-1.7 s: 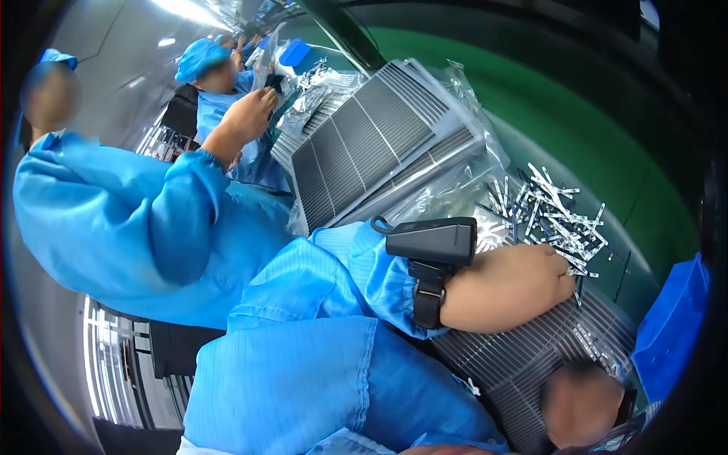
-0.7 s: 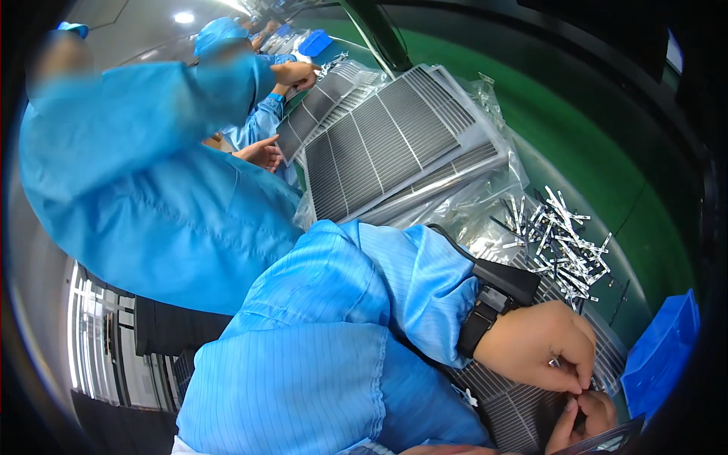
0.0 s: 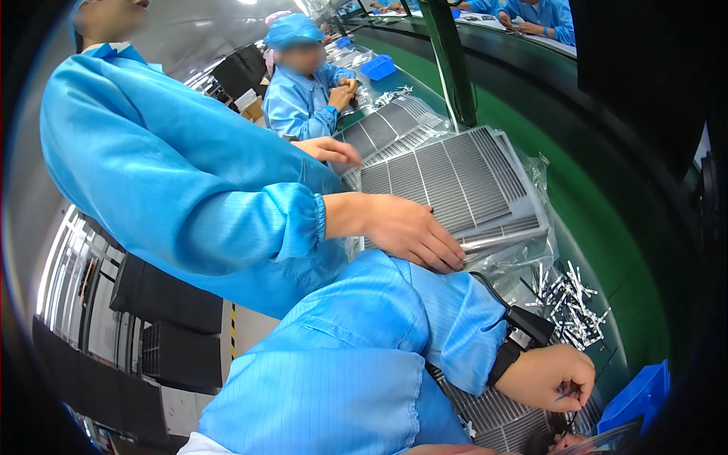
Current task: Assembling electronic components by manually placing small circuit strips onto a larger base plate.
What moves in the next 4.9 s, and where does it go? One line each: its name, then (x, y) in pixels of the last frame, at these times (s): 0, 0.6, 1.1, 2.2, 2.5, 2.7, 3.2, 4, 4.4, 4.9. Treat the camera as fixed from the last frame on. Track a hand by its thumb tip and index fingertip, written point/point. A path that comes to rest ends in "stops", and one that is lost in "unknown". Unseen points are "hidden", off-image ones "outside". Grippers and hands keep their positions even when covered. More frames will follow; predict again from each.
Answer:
thin white circuit strip with black back: (570, 419) (569, 422) (568, 421) (565, 418) (566, 423) (568, 426) (579, 438) (546, 452) (555, 444) (576, 427)
left hand: (479, 267)/(495, 279) (434, 234)/(458, 247) (535, 361)/(548, 351) (554, 404)/(555, 401) (556, 403)/(560, 400) (554, 407)/(559, 404) (572, 421)/(578, 419) (546, 444)/(550, 442) (540, 450)/(543, 445) (562, 425)/(565, 418)
right hand: (541, 440)/(551, 429) (557, 451)/(568, 441) (558, 447)/(567, 438) (554, 444)/(565, 431) (556, 449)/(569, 438) (556, 450)/(569, 440) outside/(583, 445) (557, 454)/(558, 451) (548, 452)/(554, 446) (572, 442)/(581, 438)

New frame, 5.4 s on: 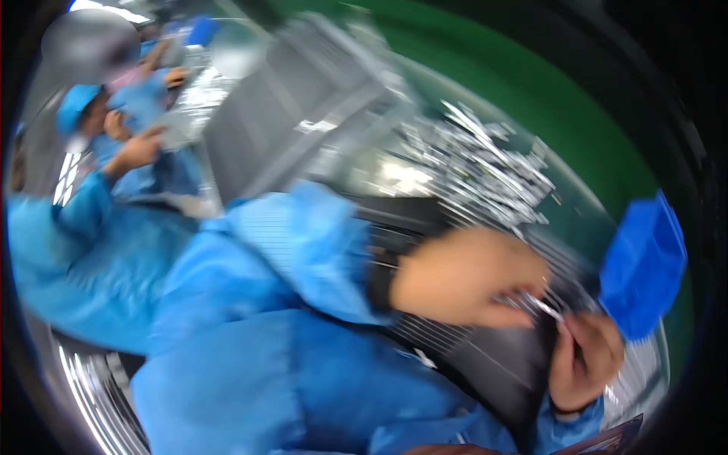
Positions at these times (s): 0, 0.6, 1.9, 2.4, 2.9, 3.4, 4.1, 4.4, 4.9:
thin white circuit strip with black back: (545, 307) (547, 306) hidden hidden hidden hidden (530, 307) stops
left hand: (520, 325)/(526, 298) (487, 307)/(514, 289) (494, 266)/(493, 249) (500, 291)/(502, 276) (498, 297)/(504, 279) (491, 310)/(508, 292) (469, 310)/(523, 298) (475, 302)/(522, 290) (471, 298)/(523, 291)
right hand: (569, 330)/(573, 323) (556, 337)/(563, 322) (551, 305)/(557, 289) (556, 328)/(561, 312) (562, 326)/(567, 315) (561, 331)/(566, 319) (552, 332)/(559, 321) stops

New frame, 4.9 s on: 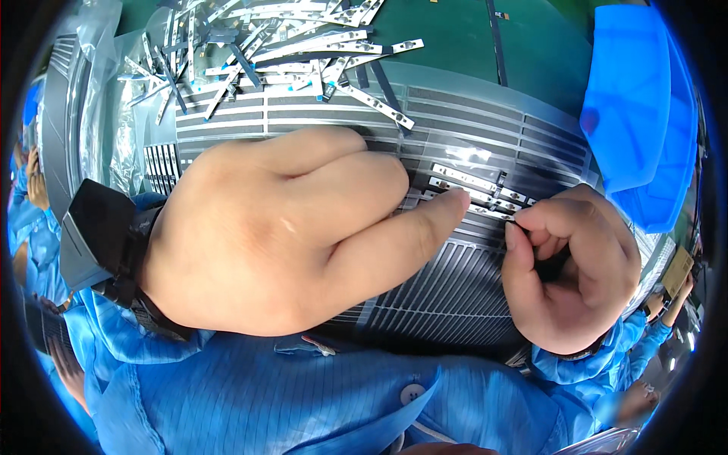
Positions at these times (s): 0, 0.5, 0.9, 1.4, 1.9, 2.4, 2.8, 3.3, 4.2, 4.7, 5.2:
thin white circuit strip with black back: (471, 207) (465, 207) (474, 211) (477, 211) (470, 207) (470, 206) (470, 204) (471, 203) (491, 203) (504, 203) (523, 211)
left hand: (358, 235)/(443, 196) (344, 258)/(420, 217) (343, 261)/(418, 213) (357, 250)/(424, 213) (360, 242)/(428, 203) (365, 252)/(451, 204) (363, 246)/(455, 202) (365, 235)/(422, 198) (381, 230)/(417, 179) (366, 243)/(402, 189) (398, 243)/(425, 206)
right hand: (522, 228)/(531, 225) (527, 228)/(530, 230) (536, 219)/(536, 231) (541, 223)/(539, 235) (534, 219)/(536, 232) (534, 221)/(534, 234) (541, 241)/(536, 227) (533, 266)/(522, 223) (542, 216)/(560, 239) (542, 213)/(561, 239) (559, 212)/(568, 241)

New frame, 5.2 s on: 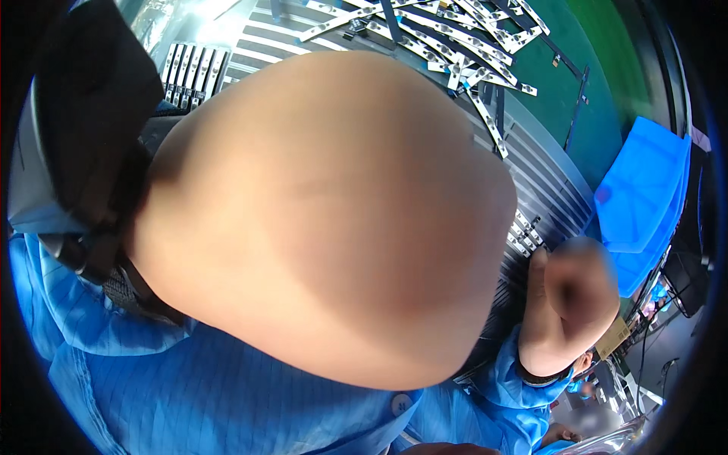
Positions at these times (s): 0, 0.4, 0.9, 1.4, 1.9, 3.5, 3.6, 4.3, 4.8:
thin white circuit strip with black back: (515, 246) (525, 250) (518, 243) (510, 236) (466, 223) stops
left hand: (410, 244)/(458, 218) (425, 247)/(454, 225) (431, 240)/(446, 223) (396, 231)/(488, 205) (344, 180)/(421, 176) (333, 204)/(380, 170) (335, 209)/(384, 175) (299, 170)/(390, 169) (306, 100)/(364, 88)
right hand: (540, 254)/(543, 282) (542, 255)/(545, 283) (541, 252)/(547, 280) (524, 247)/(535, 273) (500, 262)/(506, 231) (511, 249)/(516, 246) (512, 251)/(518, 248) (451, 256)/(470, 251) (433, 181)/(443, 172)

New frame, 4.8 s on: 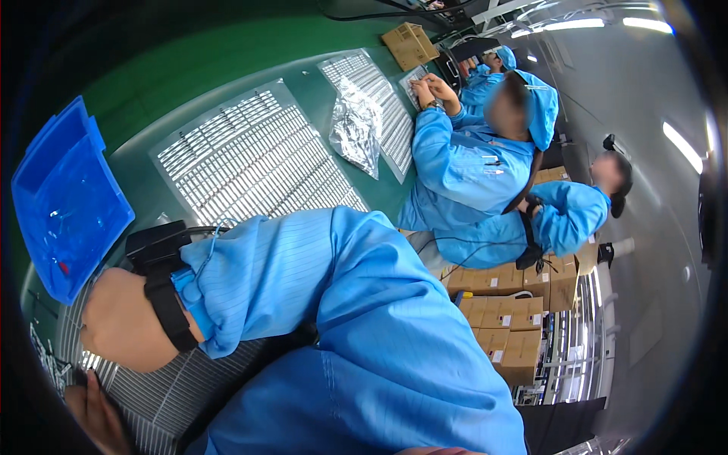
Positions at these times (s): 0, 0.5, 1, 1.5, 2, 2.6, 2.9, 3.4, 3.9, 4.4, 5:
left hand: (100, 397)/(87, 372) (109, 424)/(96, 403) (126, 405)/(106, 386) (124, 411)/(106, 404) (114, 405)/(94, 396) (115, 400)/(99, 402) (115, 404)/(97, 399) (114, 410)/(93, 397) (116, 396)/(95, 389) (117, 395)/(97, 387) (131, 399)/(104, 366)
right hand: (120, 346)/(115, 337) (126, 352)/(121, 345) (134, 329)/(127, 329) (131, 332)/(124, 334) (127, 331)/(117, 334) (128, 325)/(123, 328) (121, 331)/(124, 338) (120, 331)/(124, 341) (128, 310)/(135, 317) (125, 312)/(133, 320) (134, 313)/(140, 319)

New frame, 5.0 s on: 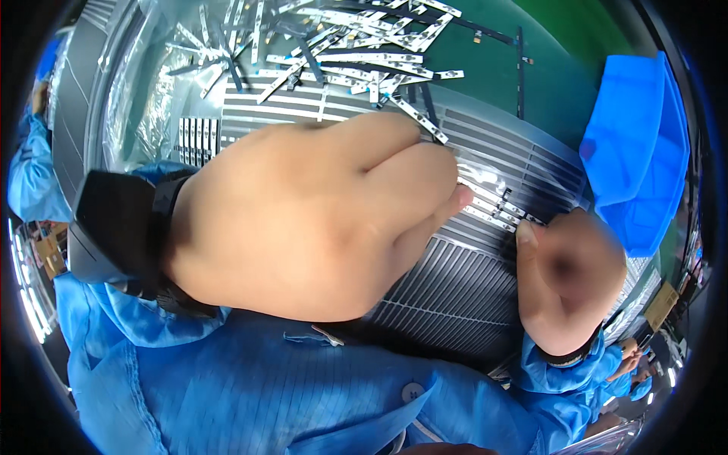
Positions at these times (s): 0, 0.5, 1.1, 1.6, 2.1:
left hand: (378, 225)/(442, 187) (317, 191)/(392, 177) (364, 257)/(450, 197) (374, 262)/(446, 193) (353, 234)/(357, 194)
right hand: (526, 231)/(540, 258) (503, 227)/(517, 259) (499, 215)/(518, 254) (503, 218)/(517, 254) (512, 228)/(526, 256)

